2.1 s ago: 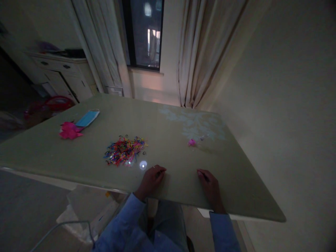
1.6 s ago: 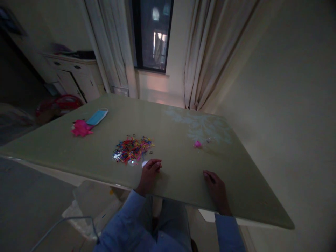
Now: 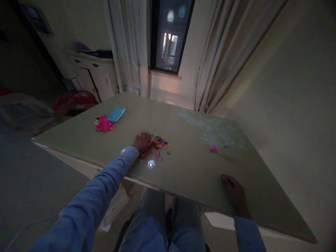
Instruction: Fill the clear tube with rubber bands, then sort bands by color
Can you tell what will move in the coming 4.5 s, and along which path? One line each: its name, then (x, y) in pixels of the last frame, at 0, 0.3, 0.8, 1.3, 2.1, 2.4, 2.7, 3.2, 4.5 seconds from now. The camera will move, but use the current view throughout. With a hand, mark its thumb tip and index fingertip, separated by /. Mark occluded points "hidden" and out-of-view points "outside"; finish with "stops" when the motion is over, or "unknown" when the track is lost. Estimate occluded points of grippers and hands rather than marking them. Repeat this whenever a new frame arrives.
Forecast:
left hand: (154, 142)/(151, 136) (151, 139)/(151, 135) (160, 143)/(162, 137) (150, 150)/(148, 143) (158, 140)/(158, 139) (159, 147)/(158, 143) (157, 146)/(158, 145) (145, 137)/(146, 135) (136, 147)/(138, 144)

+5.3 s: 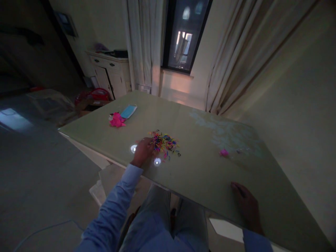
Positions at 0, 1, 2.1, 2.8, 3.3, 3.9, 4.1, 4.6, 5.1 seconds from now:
black rubber band: hidden hidden (208, 160) (239, 176) (239, 181) stops
right hand: (233, 186)/(231, 184) (233, 186)/(229, 184) (235, 188)/(230, 186) (235, 199)/(229, 195) (235, 199)/(229, 195) (237, 197)/(231, 195) (234, 192)/(229, 191) (181, 150)/(178, 148) (168, 145)/(166, 145)

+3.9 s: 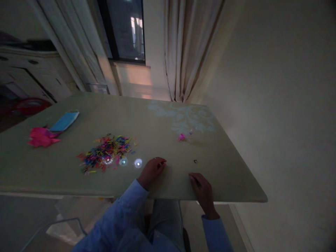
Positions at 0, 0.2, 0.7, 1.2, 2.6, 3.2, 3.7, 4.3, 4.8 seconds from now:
black rubber band: hidden hidden hidden hidden (150, 153) (194, 160) (198, 160) stops
left hand: (164, 164)/(167, 162) (146, 167)/(150, 166) (140, 169)/(144, 168) (140, 171)/(145, 168) (137, 168)/(141, 168) (137, 167)/(139, 165) (137, 167)/(139, 166) (132, 163)/(134, 161) (118, 153)/(121, 155)
right hand: (192, 176)/(188, 175) (190, 172)/(188, 171) (134, 149)/(133, 147) (123, 147)/(121, 148) (152, 153)/(152, 154) (195, 162)/(193, 164) (198, 161)/(198, 160) (175, 168)/(174, 166) (175, 167)/(175, 166)

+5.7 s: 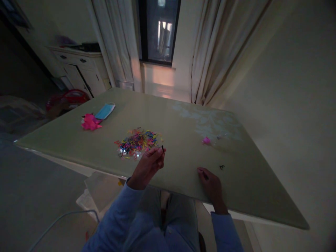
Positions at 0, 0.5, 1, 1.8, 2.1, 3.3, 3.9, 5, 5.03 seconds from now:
black rubber band: (163, 148) (215, 157) (221, 167) (221, 166) (221, 166) (221, 166) (221, 166) hidden hidden
black rubber band: hidden hidden hidden hidden hidden (157, 138) (182, 151) (221, 167) (221, 167)
left hand: (162, 149)/(164, 151) (211, 157)/(210, 160) (218, 164)/(217, 167) (171, 166)/(173, 166) (169, 168)/(172, 168) (168, 170)/(172, 170) (168, 168)/(171, 168) (167, 167)/(169, 166) (167, 167)/(169, 166)
right hand: (199, 171)/(197, 169) (196, 174)/(192, 172) (193, 181)/(191, 183) (197, 169)/(193, 169) (173, 151)/(171, 149) (158, 139)/(156, 139) (186, 154)/(183, 151) (223, 168)/(221, 165) (223, 168)/(221, 165)

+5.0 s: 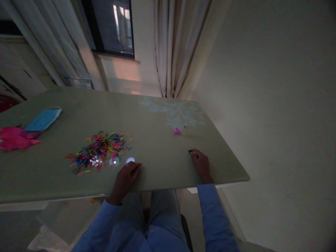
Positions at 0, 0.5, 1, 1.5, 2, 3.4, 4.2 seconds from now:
black rubber band: hidden hidden hidden hidden (114, 150) (191, 151) (191, 152)
left hand: (139, 167)/(142, 166) (140, 167)/(142, 166) (118, 154)/(120, 151) (122, 148)/(125, 149) (114, 150)/(117, 151) (189, 151)/(189, 153) (167, 153)/(169, 153)
right hand: (192, 152)/(191, 150) (179, 159)/(179, 164) (172, 159)/(172, 165) (172, 160)/(172, 164) (172, 160)/(172, 165) (170, 170)/(168, 171) (169, 165)/(169, 172)

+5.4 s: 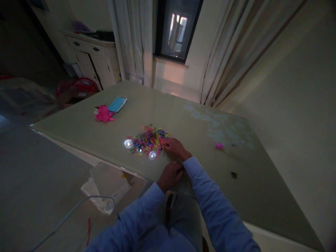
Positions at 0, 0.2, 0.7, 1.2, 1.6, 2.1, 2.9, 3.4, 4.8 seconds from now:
black rubber band: hidden hidden (168, 140) (196, 150) (210, 159) (242, 178) (234, 175) stops
left hand: (181, 171)/(183, 173) (182, 171)/(184, 172) (182, 170)/(185, 170) (182, 170)/(183, 173) (182, 168)/(184, 168) (182, 167)/(182, 167) (182, 166)/(181, 166) (157, 152)/(158, 150) (135, 148)/(137, 145)
right hand: (164, 146)/(163, 149) (163, 146)/(162, 147) (166, 142)/(165, 143) (197, 154)/(193, 156) (211, 163)/(208, 166) (245, 182)/(241, 183) (235, 180)/(229, 177) (220, 181)/(216, 180) (219, 181)/(218, 179)

